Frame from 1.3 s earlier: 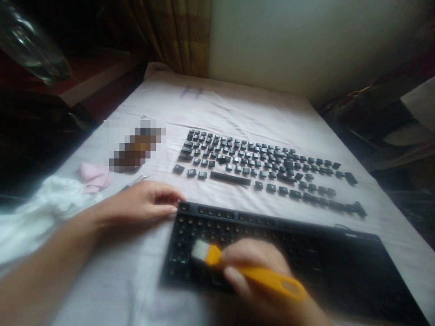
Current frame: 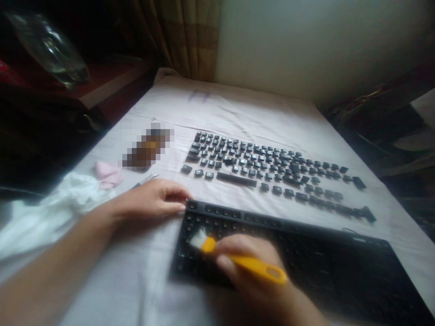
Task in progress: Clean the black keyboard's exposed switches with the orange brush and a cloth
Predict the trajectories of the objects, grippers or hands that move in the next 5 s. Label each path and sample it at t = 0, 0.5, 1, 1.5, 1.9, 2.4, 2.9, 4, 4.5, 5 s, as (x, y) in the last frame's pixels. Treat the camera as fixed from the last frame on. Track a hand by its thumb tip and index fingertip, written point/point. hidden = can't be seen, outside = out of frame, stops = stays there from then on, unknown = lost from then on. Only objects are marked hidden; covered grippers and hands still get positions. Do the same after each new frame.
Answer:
orange brush with white bristles: (238, 260) (237, 258) (227, 253) (225, 250) (255, 269) (233, 265) (229, 263) (227, 263) (252, 256) (245, 260)
right hand: (222, 259)/(217, 258) (218, 252)/(215, 260) (207, 245)/(204, 250) (207, 246)/(204, 251) (236, 259)/(227, 264) (224, 261)/(212, 261) (217, 257)/(206, 259) (217, 251)/(206, 258) (240, 250)/(230, 251) (232, 253)/(222, 253)

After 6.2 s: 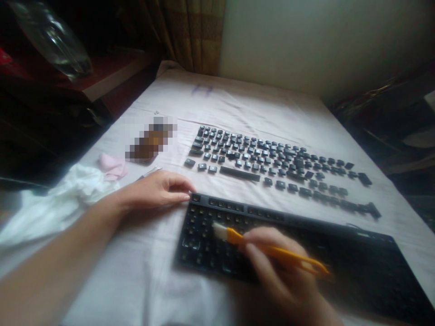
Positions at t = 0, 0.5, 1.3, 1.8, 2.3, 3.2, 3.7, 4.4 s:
orange brush with white bristles: (268, 250) (261, 253) (263, 256) (259, 255) (259, 254) (270, 249) (279, 249) (277, 249)
right hand: (253, 243)/(246, 246) (246, 247)/(239, 250) (248, 248)/(241, 253) (245, 247)/(237, 253) (246, 246)/(238, 253) (257, 244)/(248, 249) (263, 243)/(255, 246) (261, 245)/(254, 248)

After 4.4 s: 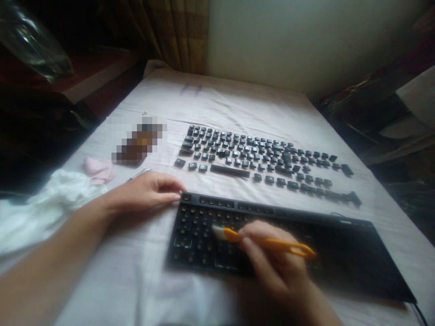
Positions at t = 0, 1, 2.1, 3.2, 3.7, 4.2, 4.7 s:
orange brush with white bristles: (264, 242) (292, 250) (287, 255) (274, 252) (298, 245) (285, 246) (288, 245)
left hand: (181, 199)/(185, 197) (182, 192)/(183, 192) stops
right hand: (250, 239)/(242, 243) (277, 241)/(267, 239) (272, 247)/(268, 254) (264, 246)/(258, 253) (283, 240)/(278, 242) (273, 242)/(267, 247) (275, 239)/(269, 243)

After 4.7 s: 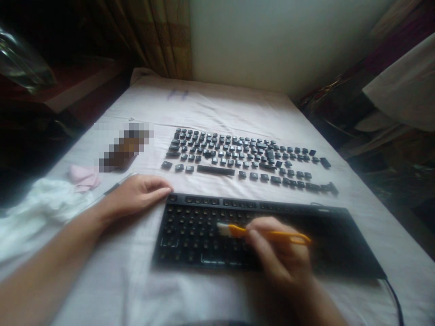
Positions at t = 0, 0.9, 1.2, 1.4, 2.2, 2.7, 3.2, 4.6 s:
orange brush with white bristles: (264, 235) (265, 236) (284, 230) (281, 230) (279, 232) (277, 234) (302, 226) (278, 227)
right hand: (254, 230)/(247, 235) (257, 233)/(252, 237) (271, 224)/(266, 229) (269, 226)/(264, 231) (267, 229)/(262, 235) (267, 228)/(261, 235) (284, 223)/(282, 227) (269, 224)/(269, 231)

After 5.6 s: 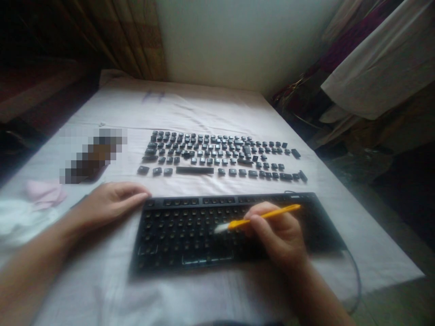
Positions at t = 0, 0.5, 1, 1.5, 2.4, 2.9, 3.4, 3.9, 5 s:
orange brush with white bristles: (258, 218) (259, 215) (253, 231) (267, 220) (263, 228) (263, 228) (283, 221) (271, 223) (273, 223)
right hand: (249, 215)/(248, 223) (250, 215)/(245, 217) (246, 228)/(236, 233) (255, 216)/(248, 218) (254, 227)/(248, 231) (253, 223)/(248, 234) (274, 216)/(269, 224) (262, 220)/(256, 230) (264, 217)/(256, 228)

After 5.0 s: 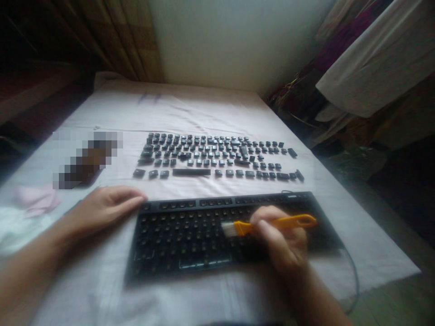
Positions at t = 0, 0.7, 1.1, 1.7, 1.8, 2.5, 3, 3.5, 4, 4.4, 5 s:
orange brush with white bristles: (269, 225) (288, 215) (283, 231) (285, 234) (283, 234) (280, 235) (285, 227) (292, 222) (288, 227) stops
right hand: (261, 219)/(253, 230) (271, 214)/(269, 208) (271, 230)/(268, 229) (273, 231)/(267, 230) (273, 232)/(267, 233) (271, 231)/(264, 232) (272, 225)/(269, 222) (284, 222)/(277, 222) (279, 225)/(272, 225) stops

